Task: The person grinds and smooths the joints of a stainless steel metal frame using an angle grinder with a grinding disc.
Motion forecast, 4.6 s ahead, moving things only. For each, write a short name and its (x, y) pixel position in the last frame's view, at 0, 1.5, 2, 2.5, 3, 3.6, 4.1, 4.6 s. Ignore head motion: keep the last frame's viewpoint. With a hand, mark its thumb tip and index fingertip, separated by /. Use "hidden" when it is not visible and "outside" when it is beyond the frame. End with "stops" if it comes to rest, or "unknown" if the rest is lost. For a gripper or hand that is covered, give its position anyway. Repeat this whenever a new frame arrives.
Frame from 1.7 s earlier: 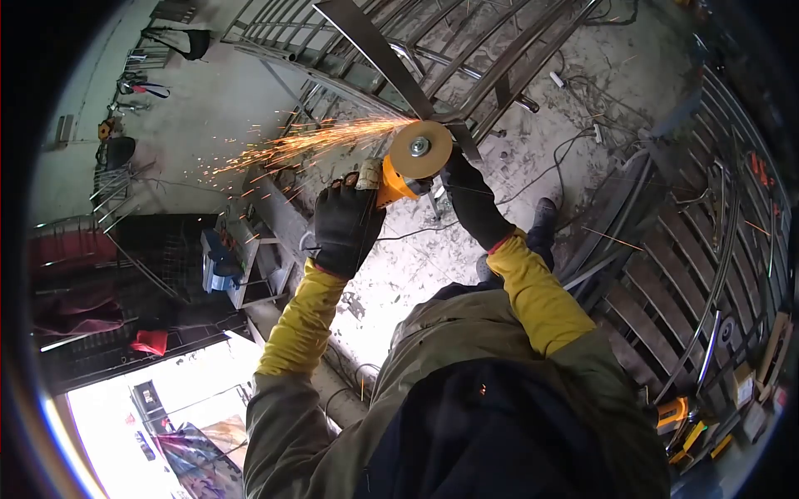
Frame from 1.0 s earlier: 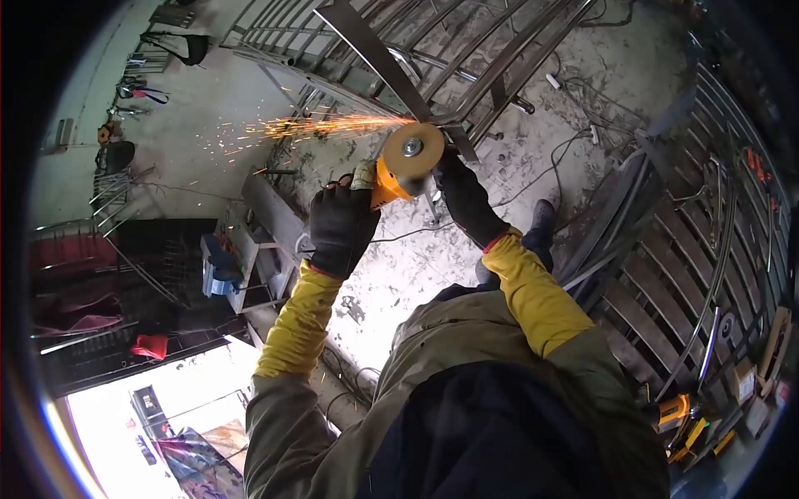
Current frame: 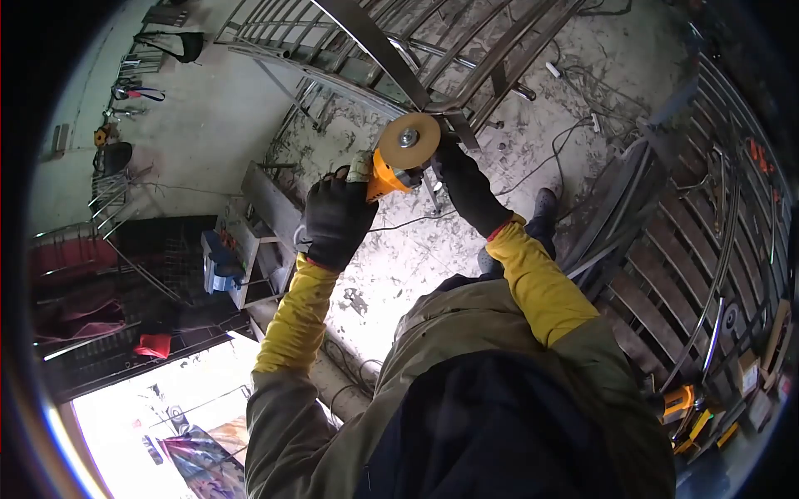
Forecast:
orange angle grinder: (382, 177) (388, 172) (391, 170) (386, 172) (400, 166) (389, 171) stops
left hand: (369, 197)/(365, 155) (369, 194)/(370, 157) (373, 192)/(369, 155) (373, 192)/(367, 157) (383, 188)/(380, 144) (377, 195)/(369, 162) stops
right hand: (432, 159)/(426, 143) (439, 156)/(435, 146) (440, 155)/(435, 162) (436, 155)/(430, 143) (449, 157)/(441, 132) (443, 161)/(436, 132) (437, 155)/(431, 130) (440, 153)/(433, 131)

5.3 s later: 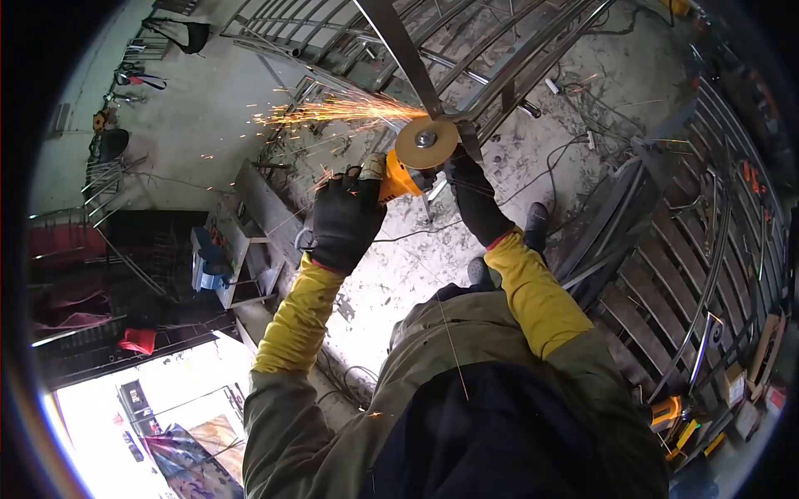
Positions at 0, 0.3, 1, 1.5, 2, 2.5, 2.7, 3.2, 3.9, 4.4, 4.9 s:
left hand: (380, 205)/(374, 174) (378, 203)/(374, 167) (378, 202)/(376, 158) (380, 202)/(377, 164) (375, 201)/(374, 159) (381, 202)/(374, 166) (378, 205)/(374, 166) (376, 203)/(375, 165) (381, 201)/(375, 165) (378, 204)/(372, 168) (379, 202)/(375, 158)

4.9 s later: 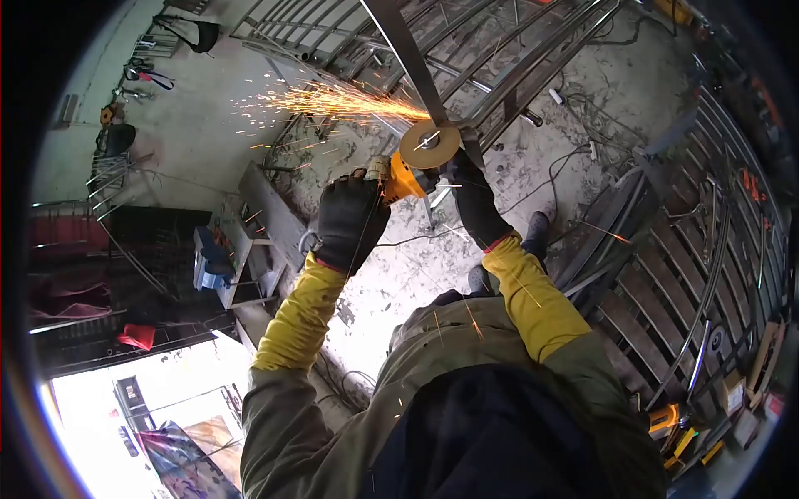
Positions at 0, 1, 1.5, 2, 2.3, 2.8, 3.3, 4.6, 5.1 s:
orange angle grinder: (399, 178) (403, 178) (400, 179) (400, 180) (402, 179) (390, 187) (334, 270) (313, 237) (299, 157)
flat steel bar: (407, 51) (407, 51) (407, 51) (407, 51) (407, 51) (407, 51) (407, 51) (398, 61) (361, 81)
left hand: (383, 205)/(380, 163) (384, 203)/(385, 169) (381, 205)/(381, 164) (382, 205)/(380, 176) (385, 209)/(380, 175) (375, 214)/(372, 181) (352, 283)/(334, 276) (333, 244)/(327, 238) (308, 171)/(308, 160)
right hand: (453, 162)/(444, 147) (455, 165)/(450, 149) (451, 165)/(443, 146) (446, 165)/(441, 145) (454, 169)/(449, 146) (456, 165)/(441, 158) (450, 16)/outside (350, 15)/(355, 21) (398, 5)/(392, 22)

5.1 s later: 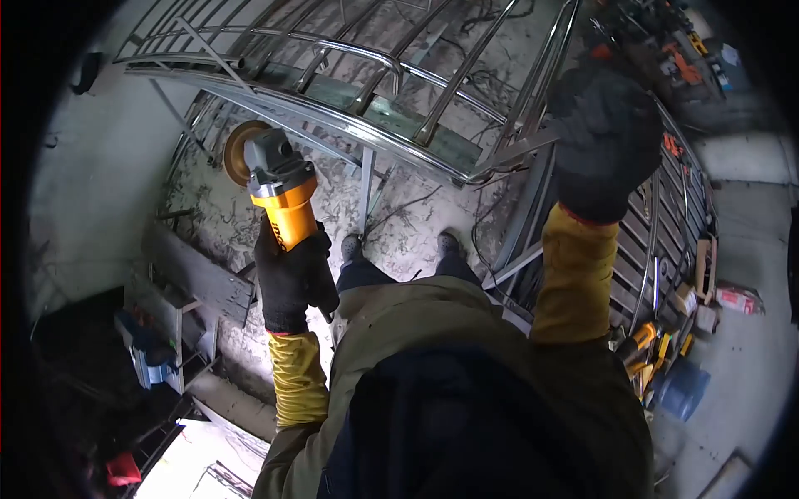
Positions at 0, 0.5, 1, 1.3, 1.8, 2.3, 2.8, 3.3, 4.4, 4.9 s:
orange angle grinder: (290, 215) (334, 169) (383, 193) (390, 163) (395, 168) (406, 159) (412, 165) (413, 170) stops
flat steel bar: (531, 145) (521, 124) (510, 81) (527, 90) (532, 89) (543, 95) (545, 87) (548, 107) stops
left hand: (314, 233)/(302, 216) (335, 190)/(359, 178) (370, 206)/(414, 209) (374, 170)/(410, 189) (382, 170)/(416, 195) (394, 162)/(430, 186) (396, 168)/(434, 193) (397, 178)/(431, 199) (394, 185)/(429, 205) (403, 180)/(438, 200)
right hand: (639, 104)/(607, 102) (620, 149)/(637, 111) (722, 162)/(739, 92) (631, 109)/(628, 126) (603, 83)/(617, 117) (567, 92)/(607, 105) (598, 67)/(601, 101) (588, 109)/(596, 126) (606, 121)/(611, 118) (598, 124)/(608, 128)

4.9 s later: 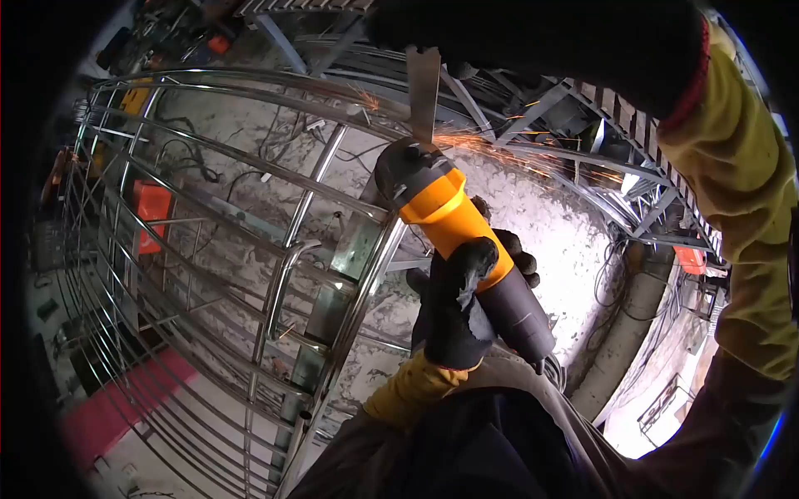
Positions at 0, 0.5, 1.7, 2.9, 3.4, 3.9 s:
orange angle grinder: (459, 232) (459, 229) (480, 229) (379, 271) (344, 287) (329, 314)
flat steel bar: (424, 87) (424, 87) (428, 88) (431, 82) (400, 72) (572, 166)
left hand: (477, 251)/(479, 209) (478, 249)/(480, 213) (503, 256)/(502, 215) (401, 289)/(400, 244) (363, 307)/(363, 252) (337, 325)/(333, 291)
right hand: (450, 35)/(463, 25) (460, 19)/(469, 11) (455, 27)/(461, 12) outside/(436, 12) (433, 1)/(415, 9) (601, 164)/(589, 156)

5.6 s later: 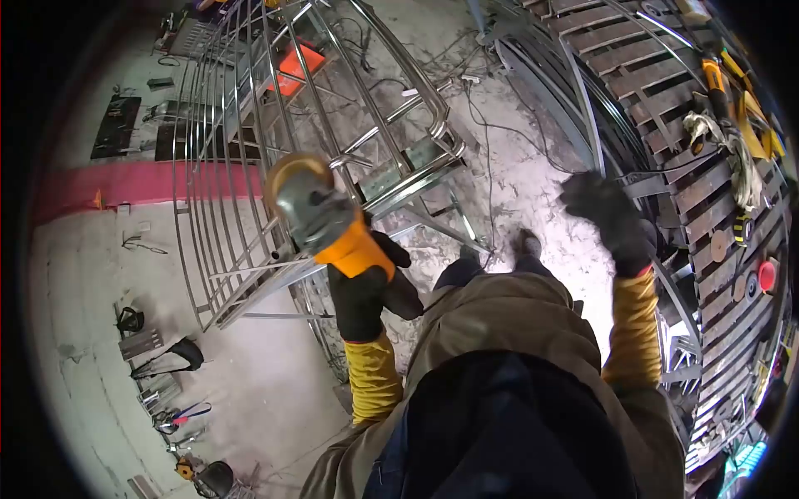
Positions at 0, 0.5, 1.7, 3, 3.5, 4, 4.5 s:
orange angle grinder: (350, 247) (420, 229) (443, 214) stops
left hand: (379, 270)/(373, 229) (442, 254)/(443, 227) (449, 231)/(460, 222) (449, 232)/(457, 219) (444, 231)/(452, 218) (446, 230)/(456, 219) (449, 231)/(460, 215)
right hand: (599, 188)/(572, 187) (422, 265)/(430, 218) (427, 235)/(448, 210) (432, 240)/(448, 213) (429, 238)/(442, 210) (430, 242)/(446, 211) (435, 241)/(449, 206)

